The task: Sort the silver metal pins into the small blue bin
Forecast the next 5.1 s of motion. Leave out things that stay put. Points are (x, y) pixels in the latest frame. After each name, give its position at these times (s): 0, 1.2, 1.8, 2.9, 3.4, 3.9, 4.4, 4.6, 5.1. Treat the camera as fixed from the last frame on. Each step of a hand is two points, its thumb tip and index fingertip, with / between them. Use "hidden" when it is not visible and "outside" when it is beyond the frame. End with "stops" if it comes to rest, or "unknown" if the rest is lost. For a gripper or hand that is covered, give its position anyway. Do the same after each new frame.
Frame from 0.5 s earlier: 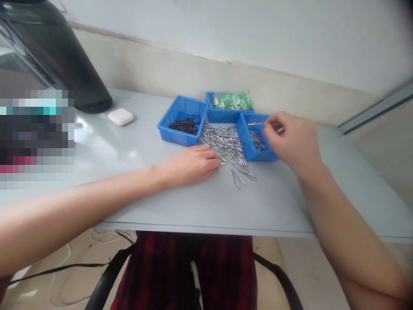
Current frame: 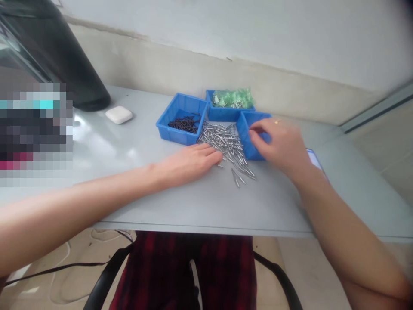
left hand: (214, 163)/(214, 165) (208, 160)/(217, 168) (214, 164)/(223, 173) (219, 166)/(230, 156) (218, 166)/(219, 163) (218, 169)/(217, 166) (221, 168)/(220, 166) (221, 166)/(220, 164) (220, 164)/(221, 162)
right hand: (253, 133)/(249, 134) (230, 166)/(226, 163) (231, 166)/(228, 166) (231, 164)/(228, 163) (233, 163)/(229, 163) (232, 165)/(227, 165) (234, 165)/(228, 166) (235, 164)/(227, 164) (233, 163)/(227, 162)

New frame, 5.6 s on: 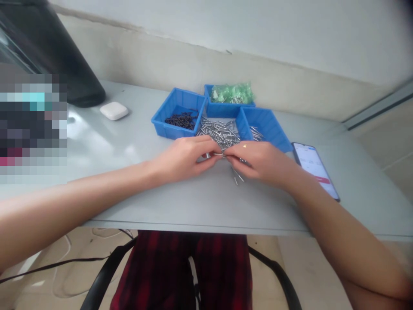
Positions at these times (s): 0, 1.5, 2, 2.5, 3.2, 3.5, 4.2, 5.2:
left hand: (218, 158)/(220, 156) (218, 163)/(221, 159) (218, 163)/(221, 160) (216, 163)/(214, 163) (213, 167)/(211, 168) (213, 165)/(214, 167) (217, 163)/(218, 164) (216, 165)/(218, 164)
right hand: (231, 158)/(223, 159) (229, 162)/(225, 162) (230, 162)/(226, 162) (230, 160)/(221, 156) (232, 167)/(212, 163) (230, 165)/(222, 163) stops

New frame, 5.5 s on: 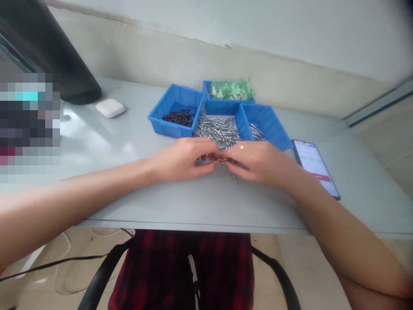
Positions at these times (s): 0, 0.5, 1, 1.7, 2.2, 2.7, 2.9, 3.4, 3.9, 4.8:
right hand: (228, 164)/(224, 163) (228, 164)/(226, 165) (227, 165)/(228, 166) (228, 165)/(230, 167) (228, 166)/(229, 168) (227, 166)/(229, 168) (227, 166)/(231, 169) (228, 166)/(230, 168) (227, 166)/(229, 167) (227, 164)/(219, 159)

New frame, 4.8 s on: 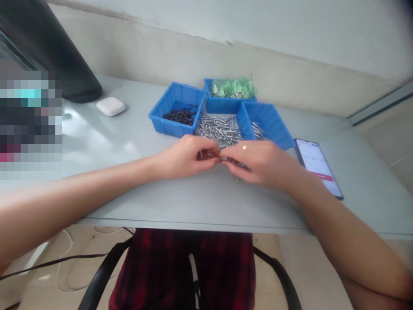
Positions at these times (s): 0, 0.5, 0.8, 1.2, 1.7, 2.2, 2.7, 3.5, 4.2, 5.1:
left hand: (218, 162)/(217, 163) (218, 158)/(220, 157) (217, 163)/(213, 165) (216, 164)/(210, 168) (214, 163)/(213, 166) (214, 163)/(213, 166) (213, 164)/(212, 167) stops
right hand: (228, 163)/(220, 158) (230, 161)/(223, 158) (229, 163)/(219, 158) (228, 163)/(219, 159) (229, 162)/(221, 160) (229, 163)/(223, 161) stops

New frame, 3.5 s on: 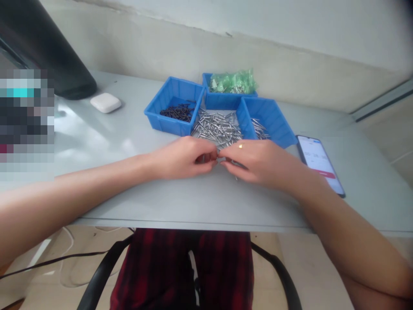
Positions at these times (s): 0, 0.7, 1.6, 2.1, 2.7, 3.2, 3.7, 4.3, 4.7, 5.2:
silver metal pin: (221, 159) (221, 158) (221, 157) (221, 157) (221, 158) (220, 159) (220, 154) (218, 151) (220, 146) (220, 146)
left hand: (210, 165)/(211, 167) (210, 163)/(212, 165) (209, 163)/(211, 164) (209, 163)/(210, 165) (208, 163)/(212, 166) (209, 165)/(211, 167) (221, 191)/(214, 161) (209, 156)/(211, 157) (208, 150)/(219, 148) (214, 145)/(216, 148)
right hand: (228, 163)/(225, 163) (228, 162)/(223, 160) (229, 160)/(224, 159) (229, 161)/(226, 161) (228, 162)/(225, 161) (227, 163)/(228, 164) (227, 161)/(223, 159) (227, 159)/(222, 155) (229, 153)/(220, 143) (228, 153)/(220, 148)

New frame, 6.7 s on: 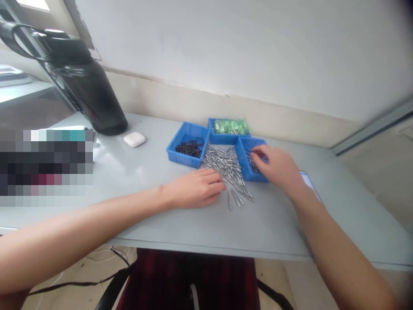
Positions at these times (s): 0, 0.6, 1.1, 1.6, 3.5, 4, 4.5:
left hand: (219, 193)/(222, 193) (219, 191)/(223, 190) (212, 190)/(220, 186) (219, 190)/(220, 178) (222, 186)/(222, 173) (225, 189)/(227, 175) (227, 192)/(230, 178)
right hand: (254, 155)/(251, 154) (252, 157)/(247, 151) (245, 166)/(234, 161) (226, 192)/(230, 181) unknown

